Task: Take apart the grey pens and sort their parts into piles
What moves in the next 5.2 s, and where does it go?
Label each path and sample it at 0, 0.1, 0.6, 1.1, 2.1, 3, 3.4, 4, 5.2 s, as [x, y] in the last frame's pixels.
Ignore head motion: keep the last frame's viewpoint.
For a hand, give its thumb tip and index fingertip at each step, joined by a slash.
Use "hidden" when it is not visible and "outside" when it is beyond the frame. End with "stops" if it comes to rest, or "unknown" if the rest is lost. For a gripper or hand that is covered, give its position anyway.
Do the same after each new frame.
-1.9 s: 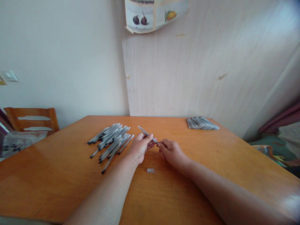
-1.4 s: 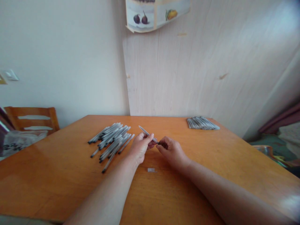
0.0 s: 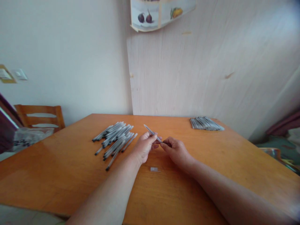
grey pen barrel: [153, 134] [152, 134] [153, 134] [152, 135] [151, 135] [148, 134] [145, 133] [146, 134] [151, 135]
black pen tip: [162, 143] [162, 143] [162, 142] [162, 143] [161, 143] [162, 144] [162, 149] [164, 160] [163, 162]
left hand: [158, 135]/[157, 136] [158, 135]/[157, 137] [158, 136]/[157, 136] [159, 135]/[157, 137] [159, 135]/[156, 139] [155, 135]/[154, 137] [151, 133]/[150, 135] [153, 133]/[152, 136] [157, 135]/[156, 137]
right hand: [162, 144]/[163, 147] [162, 144]/[163, 147] [163, 144]/[163, 146] [163, 145]/[163, 147] [162, 146]/[164, 148] [162, 147]/[164, 148] [164, 153]/[162, 153] [167, 164]/[165, 163] [164, 145]/[165, 148]

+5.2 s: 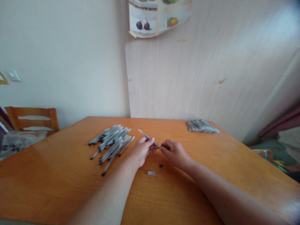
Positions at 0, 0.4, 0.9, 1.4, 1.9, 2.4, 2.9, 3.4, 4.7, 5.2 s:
grey pen barrel: [148, 138] [138, 134] [134, 134] [145, 134] [148, 135] [152, 136] [165, 137] [175, 137] [174, 141] [174, 141]
thin ink refill: [159, 148] [153, 143] [159, 138] [166, 139] [163, 140] [158, 143] [157, 140] [158, 141] [158, 142] [160, 142]
left hand: [155, 139]/[153, 141] [144, 132]/[142, 135] [138, 131]/[137, 134] [149, 142]/[148, 142] [152, 143]/[149, 142] [155, 144]/[153, 141] [164, 148]/[165, 144] [164, 152]/[165, 145] [157, 150]/[160, 150] [156, 149]/[157, 148]
right hand: [162, 148]/[163, 152] [163, 149]/[164, 152] [169, 146]/[169, 148] [173, 145]/[174, 148] [169, 146]/[170, 148] [164, 143]/[164, 147] [163, 141]/[163, 144] [175, 140]/[176, 142] [179, 137]/[178, 140] [181, 136]/[179, 140]

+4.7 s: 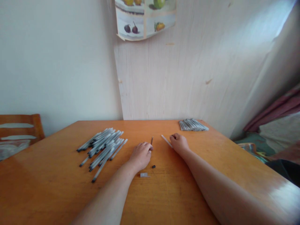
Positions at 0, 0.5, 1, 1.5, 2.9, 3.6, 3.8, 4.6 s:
grey pen barrel: [119, 149] [119, 149] [119, 149] [119, 149] [121, 147] [122, 146] [124, 147] [146, 142]
left hand: [150, 152]/[153, 151] [149, 151]/[150, 150] [151, 149]/[147, 151] [149, 149]/[147, 151] [122, 145]/[122, 145] [120, 148]/[120, 149] [121, 149]/[120, 149] [144, 145]/[145, 145]
right hand: [171, 137]/[171, 140] [173, 136]/[172, 140] [172, 136]/[171, 140] [172, 136]/[171, 140] [172, 137]/[171, 140] [172, 137]/[171, 141] [172, 137]/[171, 141] [165, 133]/[161, 137]

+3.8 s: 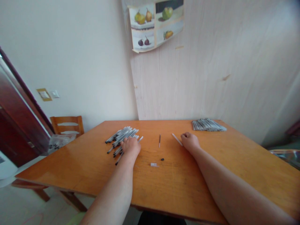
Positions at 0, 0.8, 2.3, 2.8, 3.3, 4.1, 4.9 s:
black pen tip: [162, 159] [162, 159] [162, 159] [162, 159] hidden hidden [167, 153]
grey pen barrel: [138, 141] [156, 137] [154, 137] [152, 137] stops
clear pen cap: hidden [161, 133] [183, 126] [167, 139] [155, 151] [151, 161] [151, 161]
left hand: [136, 143]/[136, 143] [155, 140]/[156, 141] [155, 137]/[155, 141] unknown
right hand: [183, 136]/[182, 139] [173, 131]/[171, 134] [181, 125]/[181, 129] [164, 140]/[166, 143] [155, 153]/[154, 152] [153, 158]/[151, 161] [170, 156]/[168, 156]

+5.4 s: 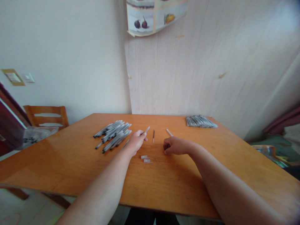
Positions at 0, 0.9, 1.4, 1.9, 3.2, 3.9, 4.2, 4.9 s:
grey pen barrel: [145, 133] [139, 128] [143, 130] [146, 128] [146, 129] [144, 130] stops
black pen tip: hidden hidden [148, 140] [152, 137] stops
left hand: [146, 134]/[147, 137] [141, 129]/[142, 130] [144, 128]/[144, 127] [148, 129]/[149, 128] [150, 130]/[150, 131] [150, 130]/[148, 132] stops
right hand: [167, 153]/[166, 151] [164, 138]/[166, 141] [152, 141]/[153, 148] [153, 138]/[152, 143] [154, 138]/[156, 143] stops

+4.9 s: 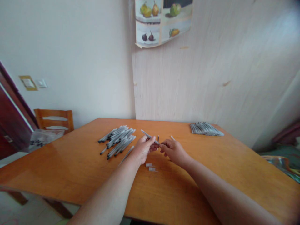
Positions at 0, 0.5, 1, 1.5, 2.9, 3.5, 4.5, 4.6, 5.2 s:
grey pen barrel: [150, 137] [150, 138] [150, 137] [147, 137] [147, 138] [147, 136] [139, 134] [141, 135] [145, 136]
black pen tip: [160, 145] [160, 145] [160, 145] [162, 146] [168, 161] stops
left hand: [156, 137]/[154, 140] [157, 138]/[155, 140] [157, 138]/[155, 140] [153, 137]/[152, 139] [152, 137]/[151, 139] [153, 136]/[152, 138] [147, 135]/[144, 137] [148, 136]/[146, 138] [151, 139]/[150, 141]
right hand: [160, 146]/[161, 150] [161, 147]/[162, 148] [162, 147]/[163, 147] [164, 147]/[164, 148] [166, 147]/[165, 149] [163, 145]/[164, 148] [169, 144]/[170, 147] [168, 145]/[169, 148] [166, 146]/[163, 144]

